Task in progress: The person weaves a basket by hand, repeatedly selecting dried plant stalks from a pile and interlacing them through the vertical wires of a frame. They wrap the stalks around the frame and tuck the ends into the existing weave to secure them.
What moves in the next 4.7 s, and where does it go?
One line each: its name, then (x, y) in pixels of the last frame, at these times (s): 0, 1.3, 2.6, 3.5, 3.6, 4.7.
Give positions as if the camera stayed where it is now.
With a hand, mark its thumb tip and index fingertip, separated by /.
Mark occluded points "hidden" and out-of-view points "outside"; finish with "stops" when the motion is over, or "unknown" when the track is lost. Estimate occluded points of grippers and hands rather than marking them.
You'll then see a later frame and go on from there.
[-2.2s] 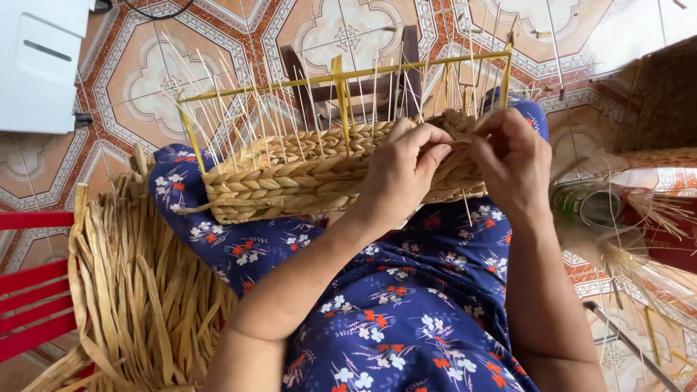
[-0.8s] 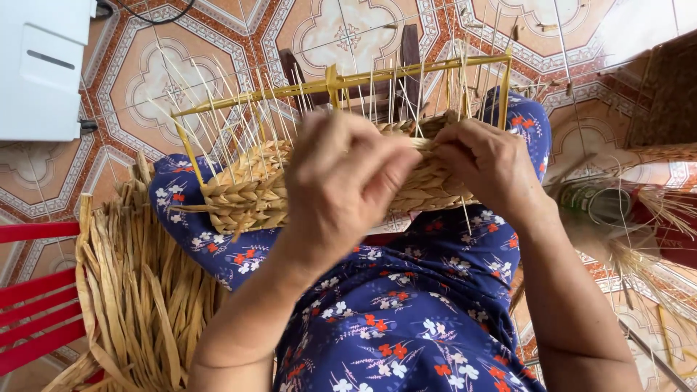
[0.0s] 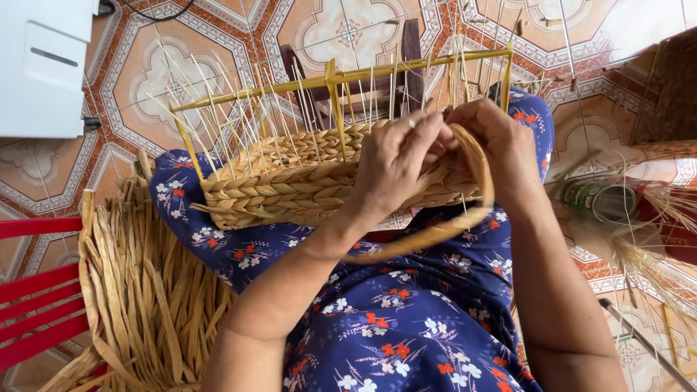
dried plant stalk: (463, 221) (369, 84) (368, 87) (357, 178) (400, 177) (280, 228)
left hand: (433, 126)/(444, 133) (409, 161)/(414, 153) (364, 225)/(358, 206) (428, 108)/(439, 105) (436, 114)/(434, 117) (419, 192)/(387, 172)
right hand: (458, 129)/(454, 120) (455, 127)/(455, 118) (438, 134)/(443, 126) (449, 131)/(447, 122) (453, 126)/(452, 121) (479, 106)/(471, 99)

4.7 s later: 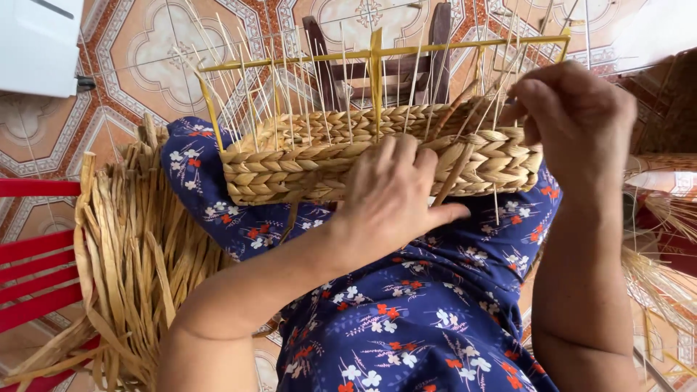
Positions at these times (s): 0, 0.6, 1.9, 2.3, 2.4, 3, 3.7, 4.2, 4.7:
dried plant stalk: (300, 207) (351, 92) (395, 145) (333, 139) (328, 141) (300, 70) (376, 139) (353, 180) (286, 196)
left hand: (446, 182)/(415, 158) (439, 159)/(423, 154) (380, 154)/(366, 147) (399, 164)/(409, 149) (406, 152)/(408, 149) (399, 136)/(372, 130) (391, 133)/(359, 83) (399, 56)/(381, 68) (388, 153)/(377, 122)
right hand: (518, 97)/(510, 90) (444, 130)/(457, 117) (437, 123)/(448, 121) (434, 119)/(447, 118) (441, 120)/(446, 114) (413, 132)/(417, 123) (413, 136)/(408, 128) (417, 128)/(422, 122) (426, 117)/(424, 107)

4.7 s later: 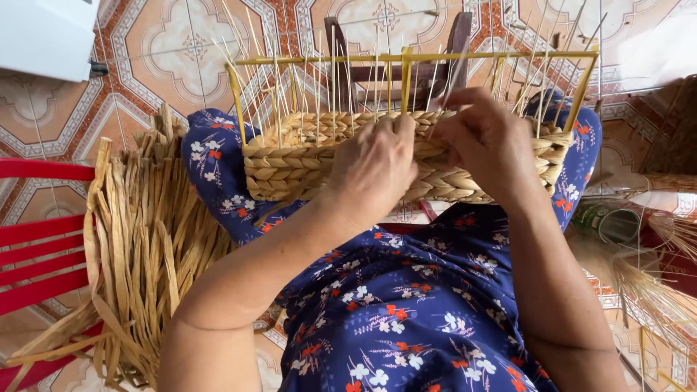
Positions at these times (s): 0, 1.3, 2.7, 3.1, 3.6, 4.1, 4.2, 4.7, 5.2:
woven basket on yellow wire frame: (408, 142) (409, 142) (401, 142) (405, 142) (410, 139) (410, 143) (411, 141) (416, 141) (441, 140)
dried plant stalk: (300, 191) (361, 203) (360, 140) (291, 99) (453, 96) (353, 146) (289, 146) (326, 147) hidden
left hand: (405, 154)/(397, 123) (368, 136)/(374, 131) (350, 142)/(354, 138) (376, 148)/(365, 151) (392, 149)/(397, 122) (325, 135)/(330, 138) (296, 148)/(298, 148) (265, 148)/(266, 129) (238, 169)/(235, 153)
right hand: (448, 121)/(447, 111) (411, 137)/(409, 123) (404, 137)/(396, 112) (385, 133)/(387, 124) (401, 148)/(407, 149) (399, 126)/(396, 124) (409, 127)/(401, 120) (575, 133)/(556, 126) (591, 159)/(567, 149)

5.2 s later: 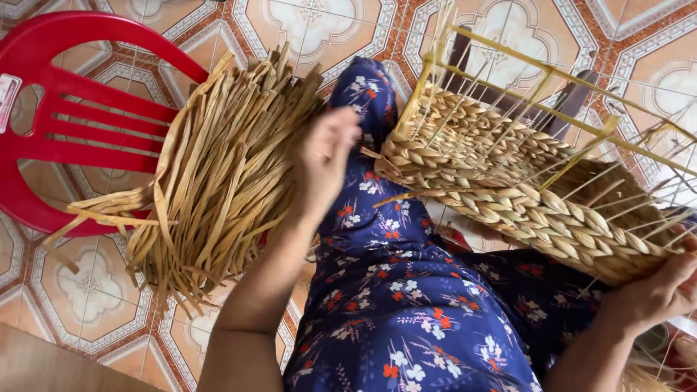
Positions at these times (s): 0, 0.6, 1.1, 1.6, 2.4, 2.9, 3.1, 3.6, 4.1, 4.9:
woven basket on yellow wire frame: (528, 185) (533, 183) (538, 185) (575, 186) (577, 185) (585, 183) (578, 180) (573, 178) (573, 177) (581, 181)
dried plant stalk: hidden hidden hidden (342, 142) (349, 150) (344, 155) (337, 155) (344, 167) (347, 170) (351, 151)
left hand: (349, 129)/(352, 113) (268, 97)/(261, 94) outside (543, 180)/(543, 168) (514, 194)/(523, 177) (487, 167)/(479, 168) (497, 119)/(502, 152) (522, 197)/(530, 180) (474, 187)/(494, 176) (481, 167)/(482, 163)
right hand: (685, 269)/(660, 249) (690, 267)/(663, 246) outside (546, 179)/(559, 176) (566, 167)/(570, 169) (531, 183)/(542, 165) (523, 169)/(527, 163) (521, 172)/(523, 158) (526, 163)/(530, 162) (518, 174)/(524, 157)

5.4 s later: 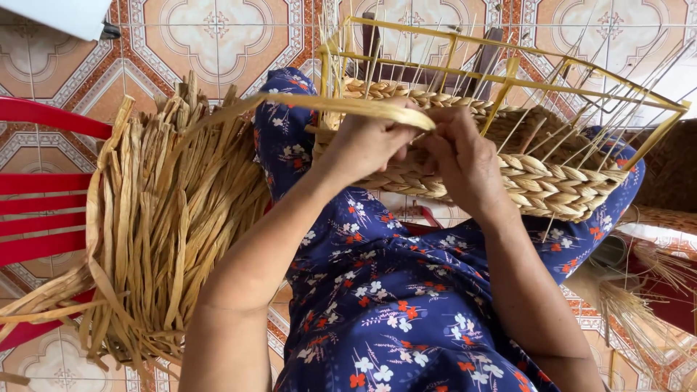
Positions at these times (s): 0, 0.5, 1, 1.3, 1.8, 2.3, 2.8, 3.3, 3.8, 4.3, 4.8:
dried plant stalk: (300, 101) (268, 131) (279, 172) (365, 150) (381, 158) (351, 191) (354, 157) (354, 53) (319, 34) (304, 141) (280, 127)
left hand: (418, 128)/(422, 125) (387, 156)/(378, 111) (370, 152)/(371, 136) (382, 145)/(371, 137) (407, 129)/(406, 129) (355, 144)/(355, 136) (347, 167)/(344, 158) (380, 117)/(376, 124) (348, 105)/(369, 121) (335, 148)/(314, 143) (348, 159)/(340, 156)
right hand: (433, 136)/(431, 124) (419, 138)/(411, 130) (432, 133)/(442, 127) (396, 154)/(399, 132) (421, 134)/(422, 130) (401, 138)/(403, 130) (388, 148)/(388, 127) (396, 136)/(396, 125) (399, 124)/(397, 118) (390, 130)/(394, 122) (381, 151)/(380, 130)

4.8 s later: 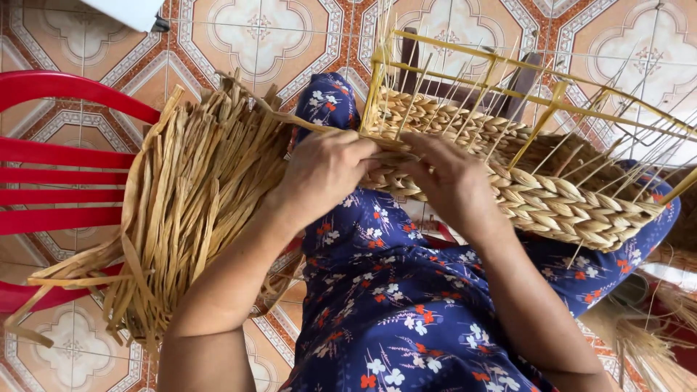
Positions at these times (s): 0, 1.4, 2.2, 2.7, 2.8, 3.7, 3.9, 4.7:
woven basket on yellow wire frame: (514, 163) (481, 165) (491, 160) stops
dried plant stalk: (310, 126) (286, 142) (295, 146) stops
dried plant stalk: hidden hidden (183, 201) (188, 161) (191, 143) (252, 193) (266, 176) (255, 140)
left hand: (375, 163)/(368, 159) (372, 148)/(363, 128) (196, 190)/(196, 203) (179, 84)/(186, 69) (340, 137)/(347, 113) (394, 176)/(401, 154) (389, 175)/(398, 148) (382, 136)/(379, 128)
right hand: (411, 158)/(412, 138) (388, 134)/(387, 127) (498, 172)/(493, 173) (430, 169)/(427, 143) (406, 158)/(410, 125) (453, 145)/(437, 144) (432, 154)/(430, 150) (413, 157)/(420, 154)

